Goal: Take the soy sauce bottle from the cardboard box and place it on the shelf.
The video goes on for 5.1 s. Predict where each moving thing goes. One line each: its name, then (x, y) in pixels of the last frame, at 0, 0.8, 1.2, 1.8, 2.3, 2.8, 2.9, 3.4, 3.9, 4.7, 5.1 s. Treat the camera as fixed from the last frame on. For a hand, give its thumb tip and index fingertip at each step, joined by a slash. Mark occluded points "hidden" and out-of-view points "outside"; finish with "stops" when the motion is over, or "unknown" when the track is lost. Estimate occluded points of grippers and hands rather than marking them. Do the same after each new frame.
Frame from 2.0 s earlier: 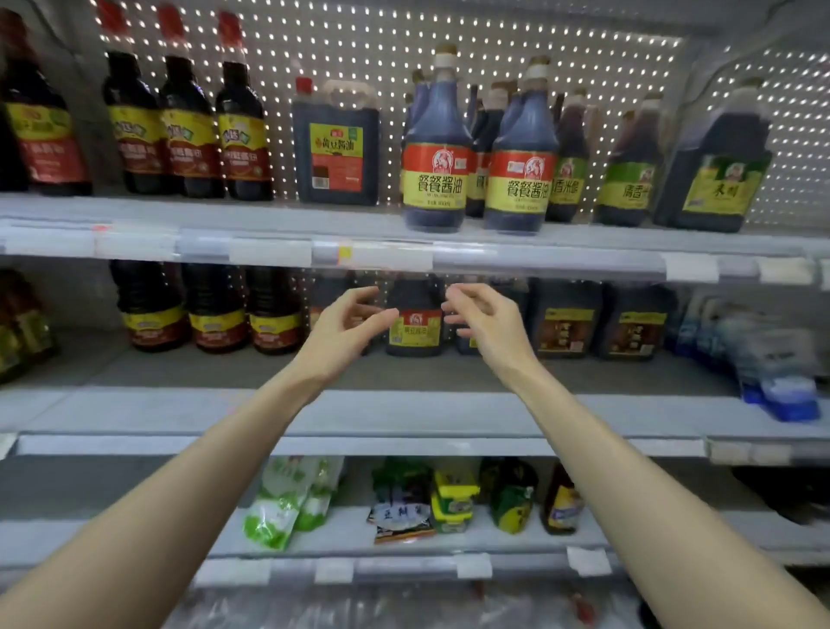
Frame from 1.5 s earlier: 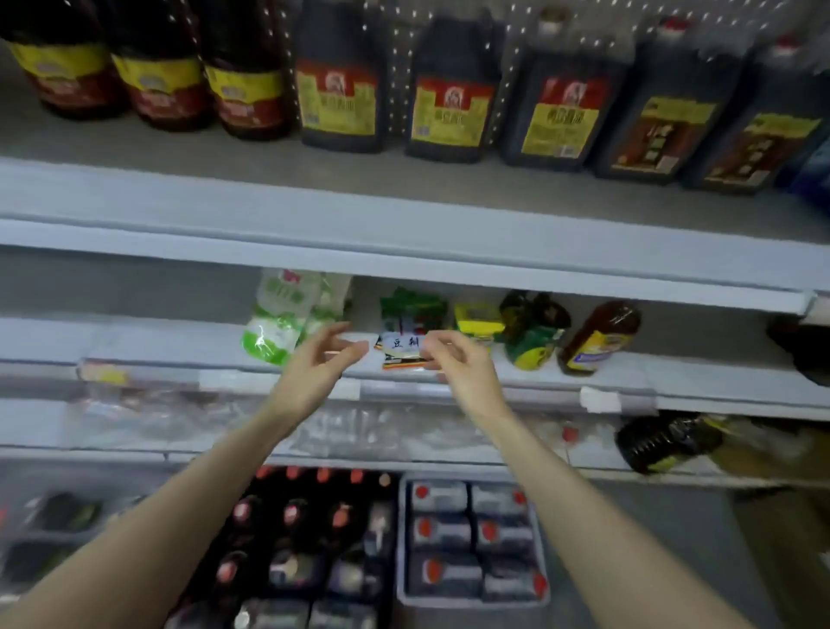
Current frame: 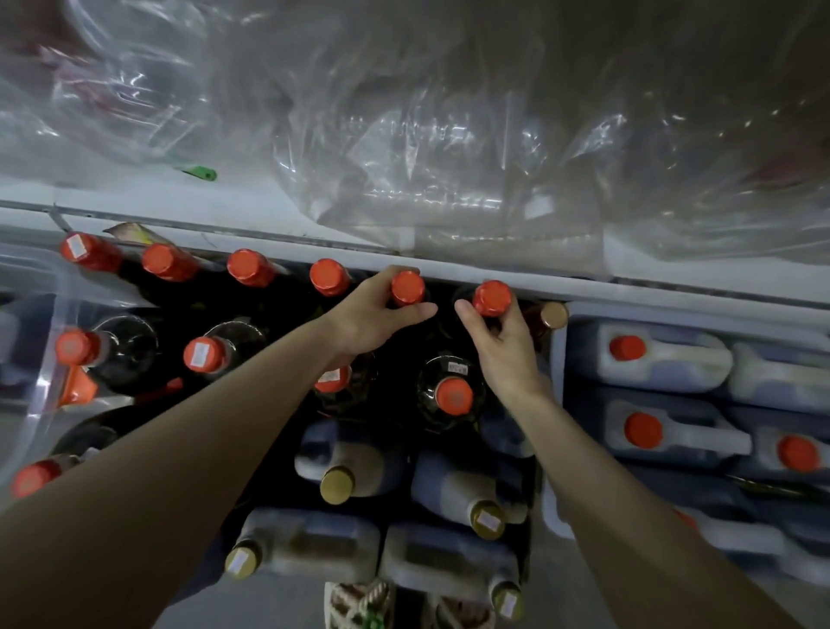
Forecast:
red-capped soy sauce bottle with yellow-red label: (407, 314) (391, 280) hidden hidden hidden hidden hidden hidden hidden hidden hidden
red-capped soy sauce bottle with yellow-red label: (481, 315) (601, 281) hidden hidden hidden hidden hidden hidden hidden hidden hidden
left hand: (437, 305)/(429, 274) (446, 104)/(396, 126) unknown
right hand: (459, 302)/(467, 288) (635, 129)/(646, 155) unknown

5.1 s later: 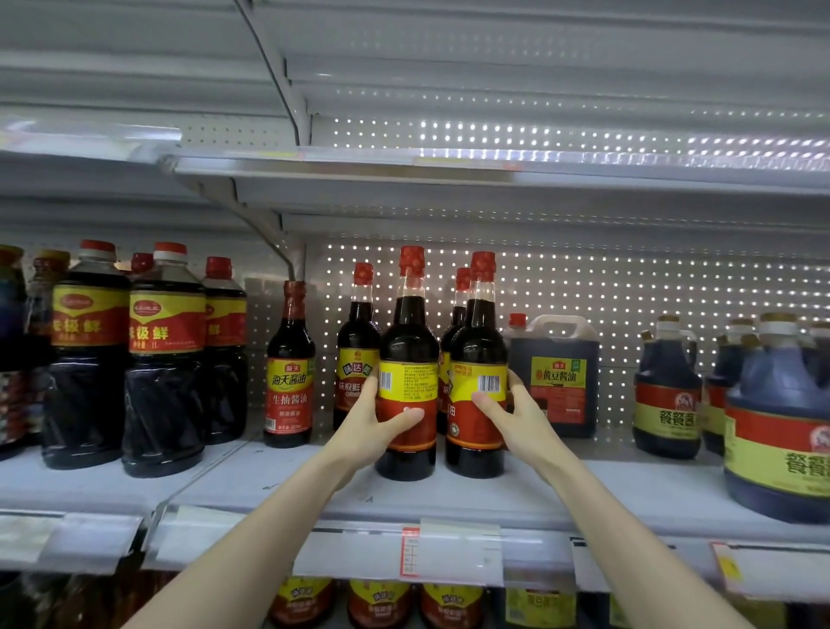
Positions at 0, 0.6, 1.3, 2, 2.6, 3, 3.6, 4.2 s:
left hand: (421, 408)/(399, 370) (427, 403)/(400, 362) (407, 375)/(400, 362) (390, 367)/(393, 368) (386, 366)/(393, 369) (386, 373)/(399, 377) stops
right hand: (473, 389)/(487, 363) (469, 384)/(485, 361) (440, 375)/(428, 372) (419, 371)/(398, 386) (415, 367)/(407, 371) (430, 368)/(418, 370) (429, 365)/(415, 377) (426, 374)/(415, 375)

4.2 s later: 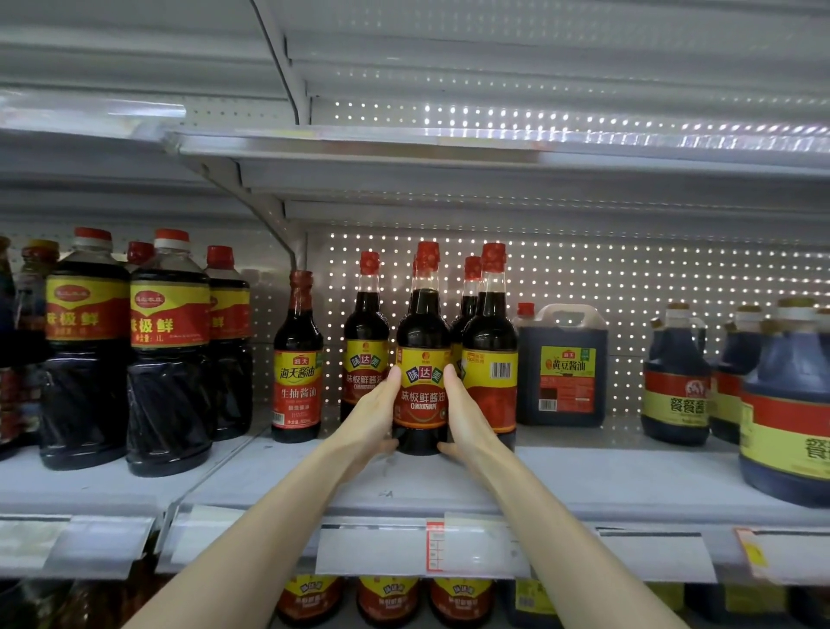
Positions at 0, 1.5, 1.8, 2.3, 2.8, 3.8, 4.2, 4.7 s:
left hand: (400, 364)/(413, 371) (482, 361)/(488, 366) (479, 371)/(475, 361) (478, 372)/(486, 378) (475, 372)/(488, 381) (470, 372)/(483, 378) (472, 372)/(481, 378) (493, 371)/(489, 369)
right hand: (443, 365)/(430, 366) (516, 361)/(502, 363) (505, 367)/(497, 363) (514, 362)/(504, 359) (512, 361)/(499, 360) (515, 367)/(496, 370) (511, 366)/(496, 366) (538, 361)/(520, 356)

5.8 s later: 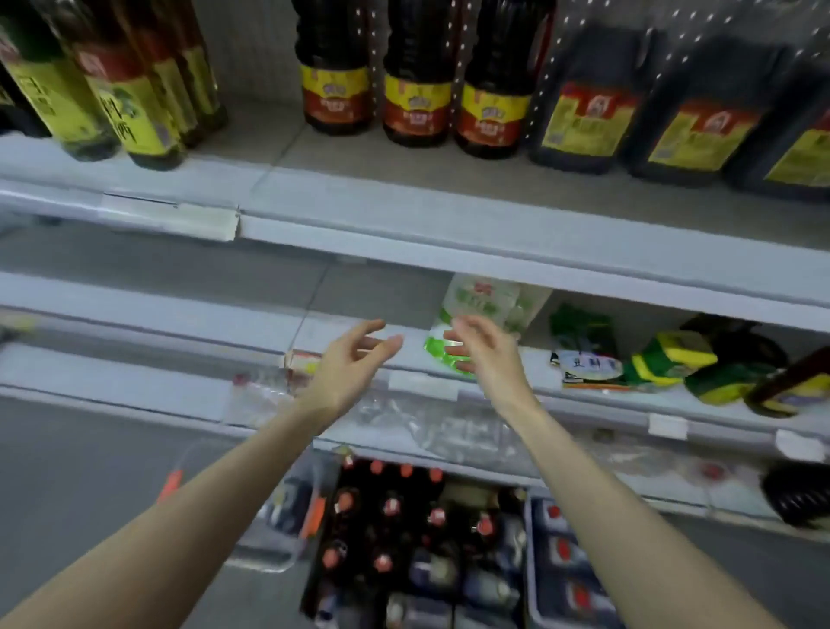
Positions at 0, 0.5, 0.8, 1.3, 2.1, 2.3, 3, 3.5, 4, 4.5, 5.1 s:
red-capped soy sauce bottle with yellow-red label: (405, 482) (405, 482) (405, 482) (404, 480) (404, 476) (404, 469) (418, 320) hidden hidden hidden outside
red-capped soy sauce bottle with yellow-red label: (433, 489) (433, 489) (433, 489) (431, 483) (429, 478) (432, 472) (529, 316) hidden hidden hidden outside
left hand: (403, 336)/(391, 321) (391, 458)/(384, 452) (395, 475)/(390, 469) (410, 478)/(402, 462) (414, 472)/(412, 463) (417, 458)/(413, 452) (476, 102)/(459, 151) unknown
right hand: (452, 320)/(448, 320) (429, 455)/(426, 453) (429, 476)/(432, 474) (425, 477)/(432, 471) (426, 467)/(430, 467) (433, 454)/(436, 456) (592, 10)/(543, 153) unknown

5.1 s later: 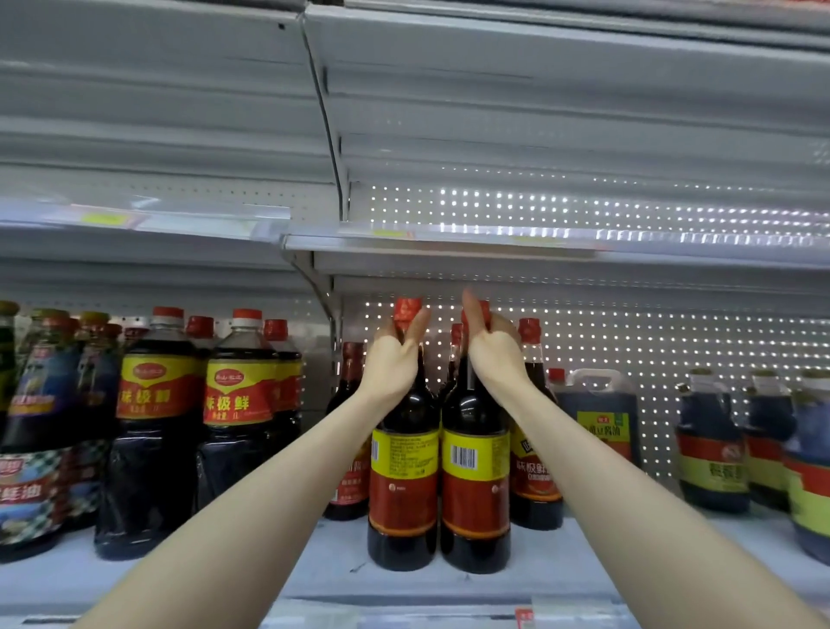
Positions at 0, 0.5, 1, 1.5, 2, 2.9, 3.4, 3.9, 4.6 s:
red-capped soy sauce bottle with yellow-red label: (476, 454) (474, 454) (472, 453) (475, 450) (475, 450) (482, 449) (502, 451) stops
left hand: (426, 303)/(422, 324) (412, 331)/(404, 332) (397, 419)/(376, 402) (388, 432)/(405, 436) (393, 438)/(400, 433) (393, 440)/(398, 431) (393, 441)/(398, 431) (406, 452)/(403, 441) (402, 464)/(397, 447)
right hand: (468, 288)/(465, 310) (464, 313)/(477, 321) (475, 408)/(496, 375) (433, 453)/(423, 433) (440, 442)/(430, 429) (464, 459)/(489, 420) (489, 430)/(513, 400) (433, 428)/(436, 425) (432, 441)/(434, 422)

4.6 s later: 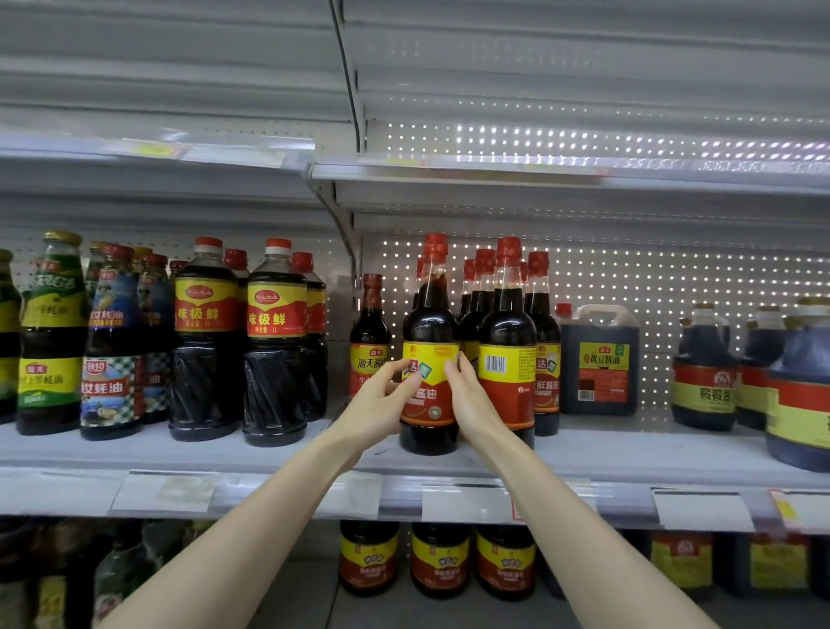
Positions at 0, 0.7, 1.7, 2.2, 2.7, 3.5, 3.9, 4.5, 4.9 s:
red-capped soy sauce bottle with yellow-red label: (507, 364) (507, 364) (507, 364) (507, 364) (506, 364) (487, 366) (484, 366) (470, 365) (435, 364)
right hand: (443, 353)/(446, 341) (445, 357)/(449, 349) (445, 358)/(433, 360) unknown

